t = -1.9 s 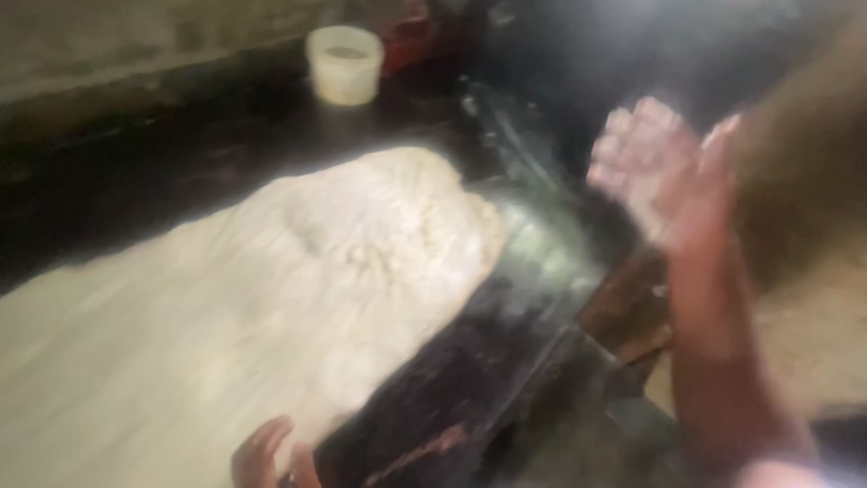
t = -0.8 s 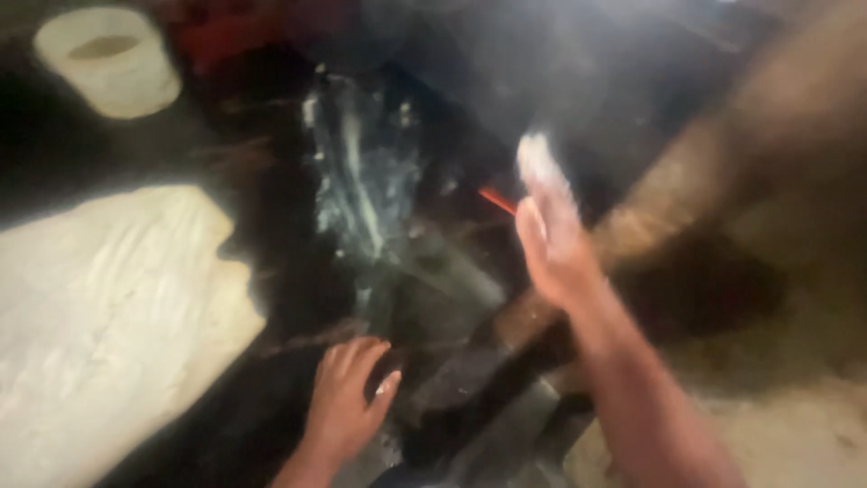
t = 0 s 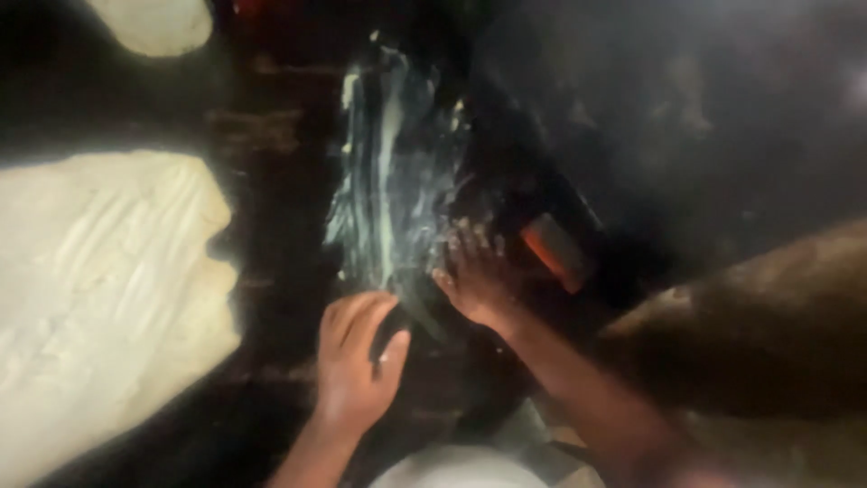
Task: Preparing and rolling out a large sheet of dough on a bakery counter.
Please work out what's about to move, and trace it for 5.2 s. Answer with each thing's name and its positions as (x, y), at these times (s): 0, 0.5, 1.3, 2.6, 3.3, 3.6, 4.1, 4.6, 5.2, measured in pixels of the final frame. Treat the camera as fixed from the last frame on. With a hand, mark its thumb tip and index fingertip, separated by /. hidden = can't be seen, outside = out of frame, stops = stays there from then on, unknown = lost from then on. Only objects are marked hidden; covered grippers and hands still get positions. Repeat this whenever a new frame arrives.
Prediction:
metal dough scraper with orange handle: (557, 251) (560, 255) (738, 262) outside outside outside outside outside outside
left hand: (401, 333)/(390, 301) (568, 287)/(568, 262) (712, 255)/(701, 255) outside outside outside outside outside outside
right hand: (440, 270)/(455, 237) (688, 291)/(686, 274) (772, 197)/(736, 217) outside outside outside outside/(860, 167) outside/(761, 226) (824, 167)/(706, 149)

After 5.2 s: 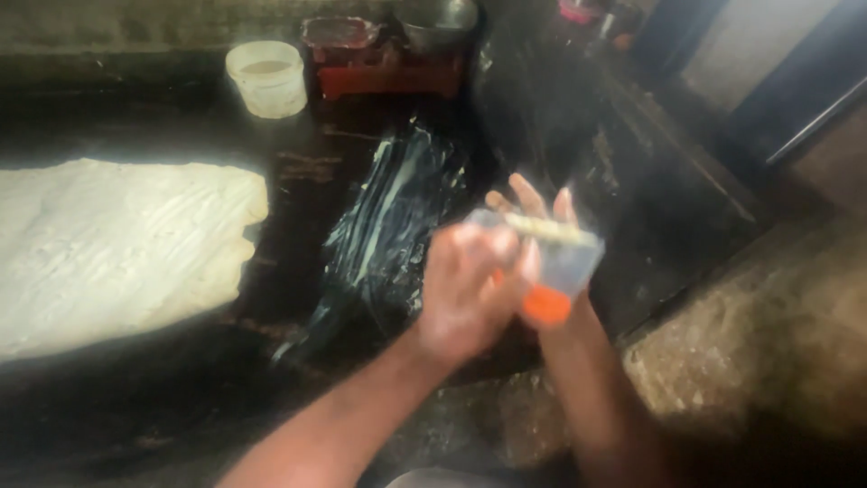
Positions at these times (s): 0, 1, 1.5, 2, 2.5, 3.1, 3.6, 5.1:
metal dough scraper with orange handle: (536, 263) (495, 261) (405, 225) (499, 282) (495, 238) (520, 347) (522, 343) (505, 295)
left hand: (528, 282)/(532, 256) (482, 286)/(482, 267) (409, 238)/(404, 225) (488, 290)/(488, 277) (483, 251)/(486, 236) (515, 337)/(532, 341) (513, 337)/(527, 345) (486, 315)/(496, 302)
right hand: (576, 198)/(513, 181) (532, 214)/(470, 187) (517, 234)/(521, 248) (588, 220)/(555, 249) (600, 231)/(509, 181) (556, 248)/(465, 246) (530, 233)/(484, 226) (450, 298)/(452, 236)

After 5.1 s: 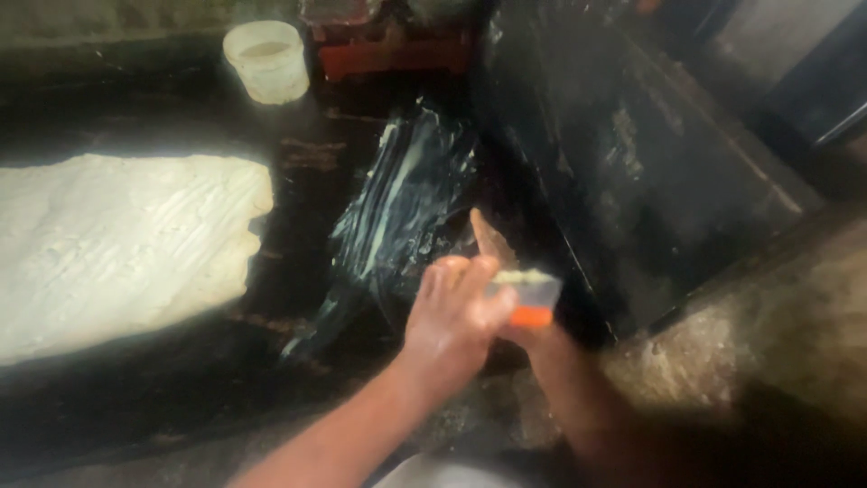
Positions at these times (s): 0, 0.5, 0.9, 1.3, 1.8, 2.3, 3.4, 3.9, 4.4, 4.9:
metal dough scraper with orange handle: (519, 296) (465, 337) (520, 301) (492, 287) (428, 273) (513, 322) (533, 356) (483, 328) (479, 341) (450, 246)
left hand: (499, 317)/(509, 303) (439, 351)/(453, 315) (495, 344)/(526, 320) (483, 309)/(492, 298) (426, 286)/(421, 279) (501, 348)/(506, 316) (518, 350)/(525, 366) (482, 334)/(476, 330) (472, 354)/(473, 340) (437, 266)/(440, 245)
right hand: (460, 297)/(462, 229) (476, 334)/(462, 276) (453, 344)/(437, 317) (464, 334)/(448, 292) (534, 268)/(527, 246) (585, 236)/(506, 231) (705, 277)/(606, 202) (478, 281)/(488, 299) (539, 259)/(471, 241) (554, 272)/(455, 253)

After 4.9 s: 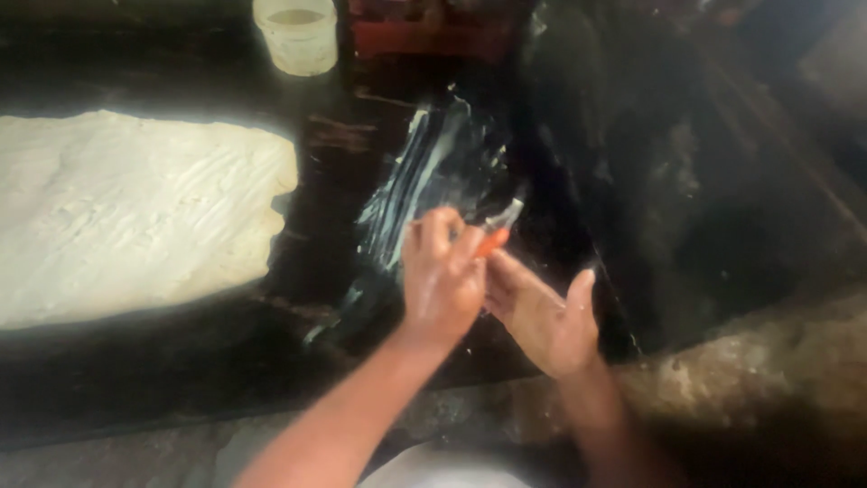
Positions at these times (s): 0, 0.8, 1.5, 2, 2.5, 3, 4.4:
metal dough scraper with orange handle: (488, 235) (562, 341) (481, 260) (537, 292) (538, 303) (527, 315) (520, 360)
left hand: (472, 254)/(478, 233) (550, 331)/(565, 327) (470, 278)/(479, 257) (521, 315)/(536, 294) (515, 307)/(521, 292) (515, 326)/(527, 310) (494, 379)/(512, 362)
right hand: (601, 270)/(490, 241) (563, 215)/(507, 206) (505, 247)/(514, 235) (577, 227)/(507, 200) (533, 224)/(498, 215) (499, 239)/(528, 206) (489, 330)/(457, 269)

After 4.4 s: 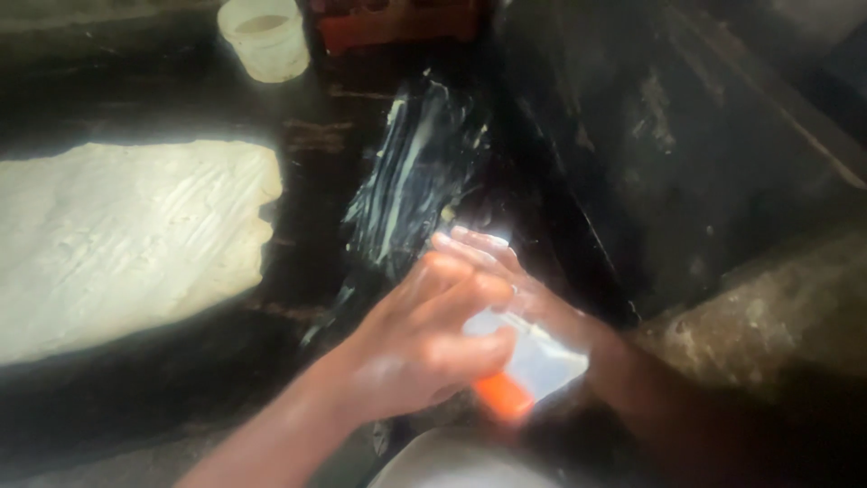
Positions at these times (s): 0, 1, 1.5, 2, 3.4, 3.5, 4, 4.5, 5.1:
metal dough scraper with orange handle: (508, 352) (444, 324) (539, 394) (564, 300) (477, 236) (474, 230) (507, 235) (527, 253) (550, 268)
left hand: (486, 374)/(499, 356) (438, 316)/(439, 294) (512, 418)/(538, 393) (536, 297)/(551, 285) (467, 247)/(470, 236) (476, 247)/(481, 231) (485, 249)/(492, 238) (509, 269)/(509, 260) (525, 285)/(528, 274)
right hand: (480, 324)/(445, 267) (495, 392)/(491, 366) (537, 389)/(504, 373) (498, 343)/(481, 325) (474, 251)/(456, 253) (461, 247)/(442, 250) (460, 285)/(448, 275) (465, 277)/(461, 265) (469, 259)/(457, 265)

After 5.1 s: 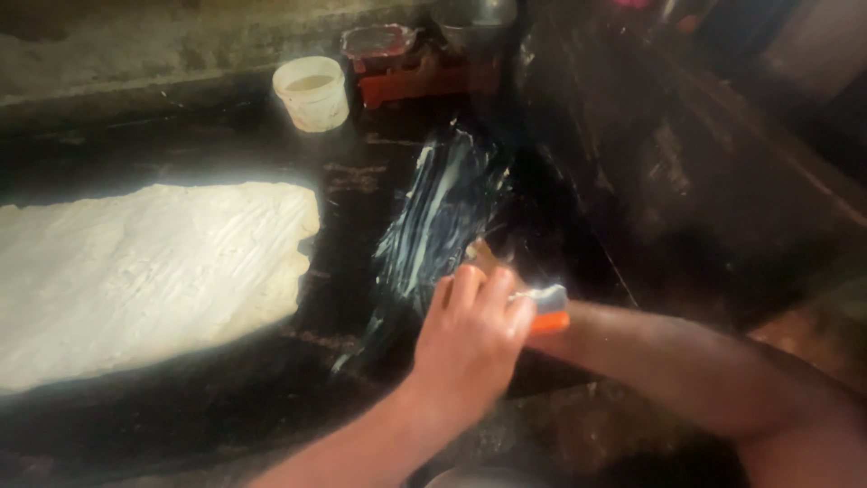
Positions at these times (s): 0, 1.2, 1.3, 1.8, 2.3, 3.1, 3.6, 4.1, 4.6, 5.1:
metal dough scraper with orange handle: (532, 308) (516, 249) (484, 232) (463, 389) (526, 368) (439, 279) (404, 295) (520, 317) (541, 346) (497, 351)
left hand: (509, 323)/(512, 312) (501, 255)/(498, 250) (469, 242)/(473, 234) (470, 415)/(468, 389) (511, 402)/(524, 370) (422, 292)/(428, 290) (401, 308)/(398, 303) (507, 328)/(512, 306) (528, 351)/(535, 341) (489, 375)/(484, 344)
right hand: (465, 296)/(454, 301) (475, 340)/(470, 328) (478, 338)/(476, 327) (527, 452)/(528, 416) (482, 403)/(462, 350) (489, 351)/(454, 325) (535, 281)/(539, 249) (637, 275)/(523, 217) (624, 239)/(524, 223) (541, 340)/(522, 292)

